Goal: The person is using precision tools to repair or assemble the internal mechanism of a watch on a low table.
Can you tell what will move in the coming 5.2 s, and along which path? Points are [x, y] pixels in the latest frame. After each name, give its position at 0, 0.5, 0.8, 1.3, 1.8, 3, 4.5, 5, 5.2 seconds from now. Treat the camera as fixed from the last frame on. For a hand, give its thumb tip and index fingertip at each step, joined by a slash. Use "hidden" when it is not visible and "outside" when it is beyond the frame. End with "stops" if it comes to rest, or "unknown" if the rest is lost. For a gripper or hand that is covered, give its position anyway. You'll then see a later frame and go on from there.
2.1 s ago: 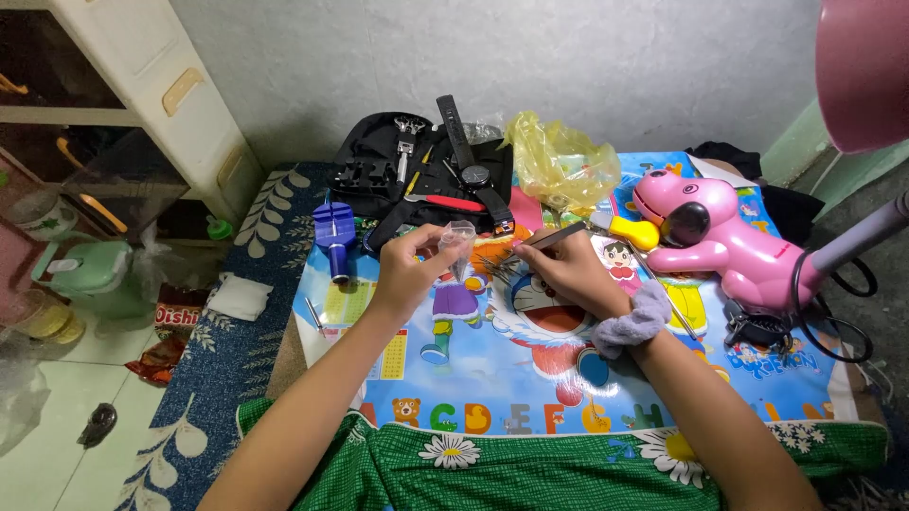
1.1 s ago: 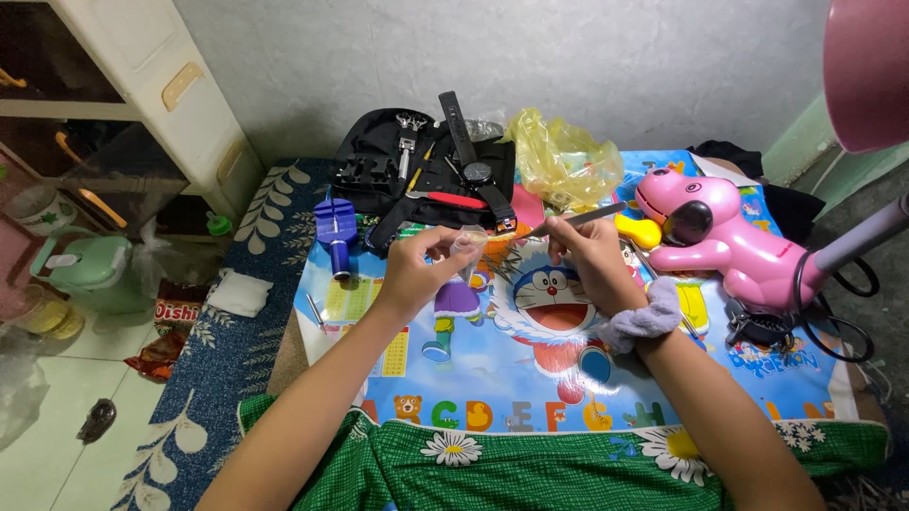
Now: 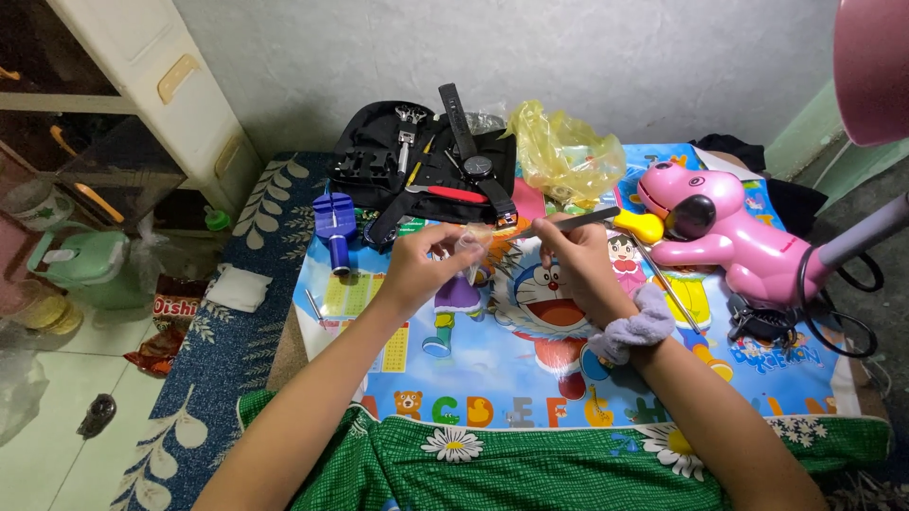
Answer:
small clear plastic vial: [473, 247] [466, 243] [466, 243] [466, 244] [467, 244] [465, 241] [445, 226] [450, 229] [462, 239]
metal tweezers: [565, 224] [536, 243] [531, 245] [533, 244] [543, 237] [525, 232] [498, 194] [561, 184] [576, 212]
left hand: [477, 258]/[472, 246] [474, 247]/[468, 241] [474, 246]/[468, 240] [476, 247]/[469, 240] [477, 249]/[470, 242] [473, 247]/[466, 235] [454, 223]/[448, 217] [461, 233]/[451, 225] [473, 242]/[464, 233]
right hand: [527, 230]/[525, 244] [508, 246]/[509, 248] [509, 248]/[505, 248] [510, 246]/[507, 249] [518, 238]/[515, 250] [509, 231]/[508, 227] [487, 200]/[510, 229] [539, 176]/[524, 222] [548, 201]/[532, 251]

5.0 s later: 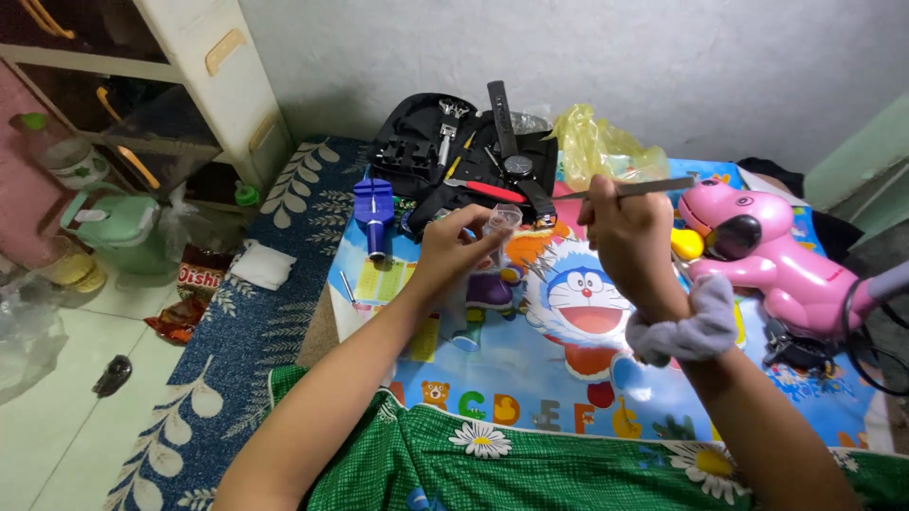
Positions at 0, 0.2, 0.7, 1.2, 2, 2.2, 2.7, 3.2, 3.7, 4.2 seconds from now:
small clear plastic vial: [501, 227] [513, 238] [524, 239] [515, 236] [518, 239] [517, 240] [520, 241] [527, 257] [517, 251] [523, 248]
metal tweezers: [625, 190] [640, 221] [613, 220] [523, 319] [510, 354] [504, 364] [537, 379] [596, 285] [585, 290] [625, 288]
left hand: [513, 232]/[502, 224] [526, 241]/[515, 232] [532, 240]/[523, 235] [522, 246]/[513, 231] [525, 247]/[517, 232] [524, 249]/[518, 234] [525, 250]/[517, 236] [535, 264]/[526, 252] [527, 266]/[522, 248] [528, 259]/[522, 244]
right hand: [602, 181]/[581, 226] [611, 206]/[589, 255] [595, 213]/[586, 257] [489, 320]/[516, 345] [481, 350]/[502, 358] [475, 358]/[501, 367] [500, 335]/[526, 361] [586, 252]/[584, 294] [571, 259]/[573, 300] [591, 267]/[612, 298]

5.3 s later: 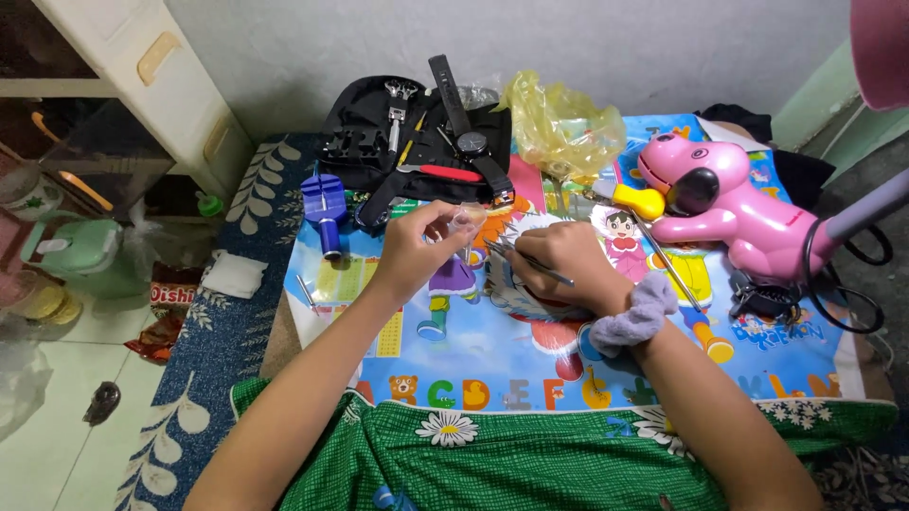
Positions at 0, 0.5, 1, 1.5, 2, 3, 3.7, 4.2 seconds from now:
metal tweezers: [534, 263] [535, 262] [549, 261] [543, 279] [520, 288] [549, 246] [580, 261] [571, 267]
right hand: [514, 249]/[534, 270] [516, 246]/[536, 270] [527, 230]/[537, 263] [510, 245]/[529, 280] [491, 273]/[522, 294] [526, 227]/[529, 271] [545, 265]/[578, 281] [546, 277]/[573, 295]

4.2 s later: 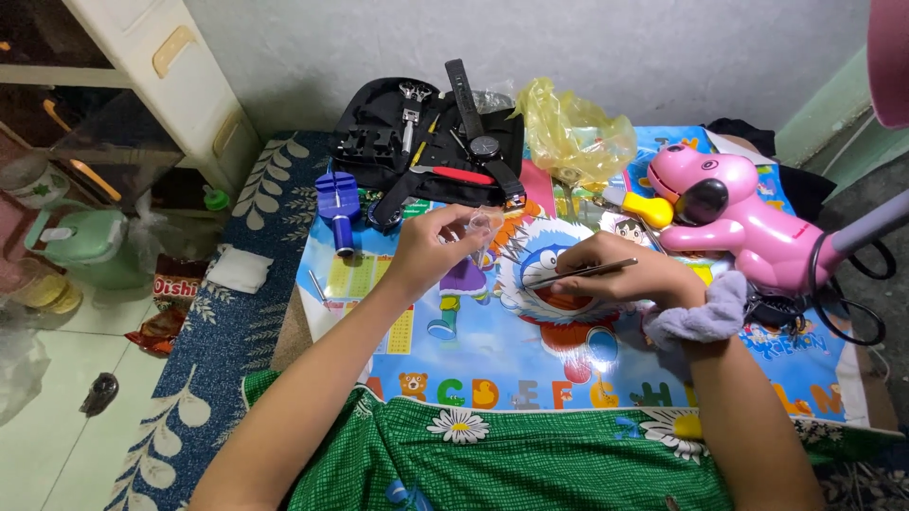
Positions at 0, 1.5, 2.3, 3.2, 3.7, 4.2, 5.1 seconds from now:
metal tweezers: [582, 273] [585, 232] [578, 239] [584, 232] [567, 240] [586, 233] [587, 231]
right hand: [557, 282]/[583, 301] [557, 229]/[570, 254] [557, 234]/[563, 254] [553, 223]/[555, 256] [540, 233]/[545, 268] [552, 223]/[559, 258] [569, 224]/[575, 240]

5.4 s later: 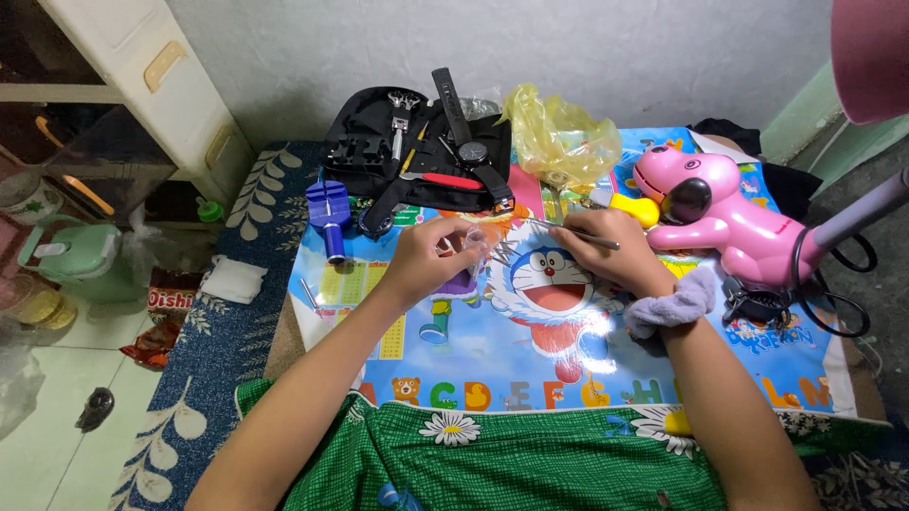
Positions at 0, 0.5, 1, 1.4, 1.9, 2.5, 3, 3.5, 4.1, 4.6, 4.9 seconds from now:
metal tweezers: [577, 233] [577, 235] [579, 232] [581, 223] [562, 241] [563, 241] [560, 243] [580, 230] [552, 243] stops
right hand: [560, 225]/[566, 240] [559, 227]/[567, 241] [562, 223]/[567, 240] [560, 208]/[556, 242] [537, 229]/[544, 271] [537, 238]/[544, 275] [534, 241]/[546, 280] [559, 220]/[566, 257] [534, 232]/[543, 250] stops

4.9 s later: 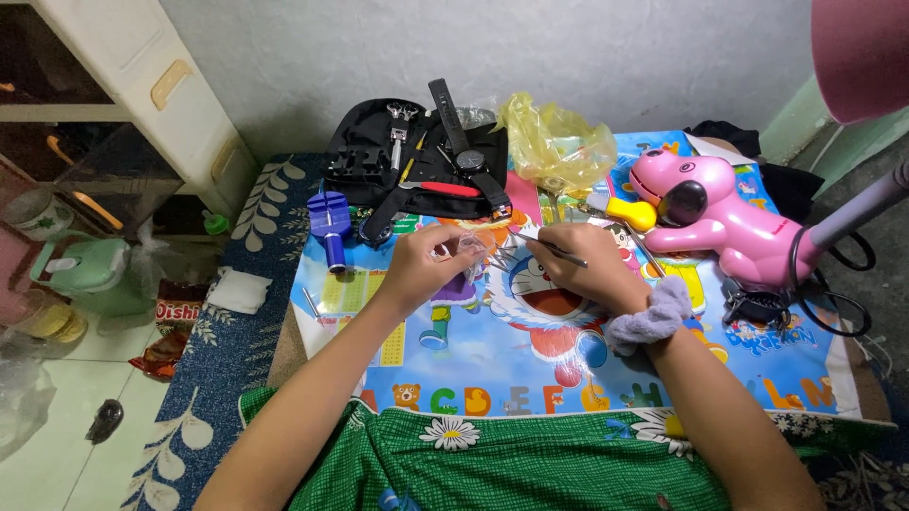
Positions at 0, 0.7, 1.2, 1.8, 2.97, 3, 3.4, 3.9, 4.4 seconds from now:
metal tweezers: [550, 248] [549, 248] [555, 249] [561, 256] [558, 266] [558, 265] [577, 245] [566, 249] [553, 253]
right hand: [536, 238]/[546, 259] [535, 240]/[548, 260] [530, 230]/[534, 271] [536, 244]/[564, 269] [532, 258]/[562, 281] [532, 257]/[561, 281] [545, 235]/[555, 273] [532, 239]/[547, 275] [531, 249]/[549, 272]

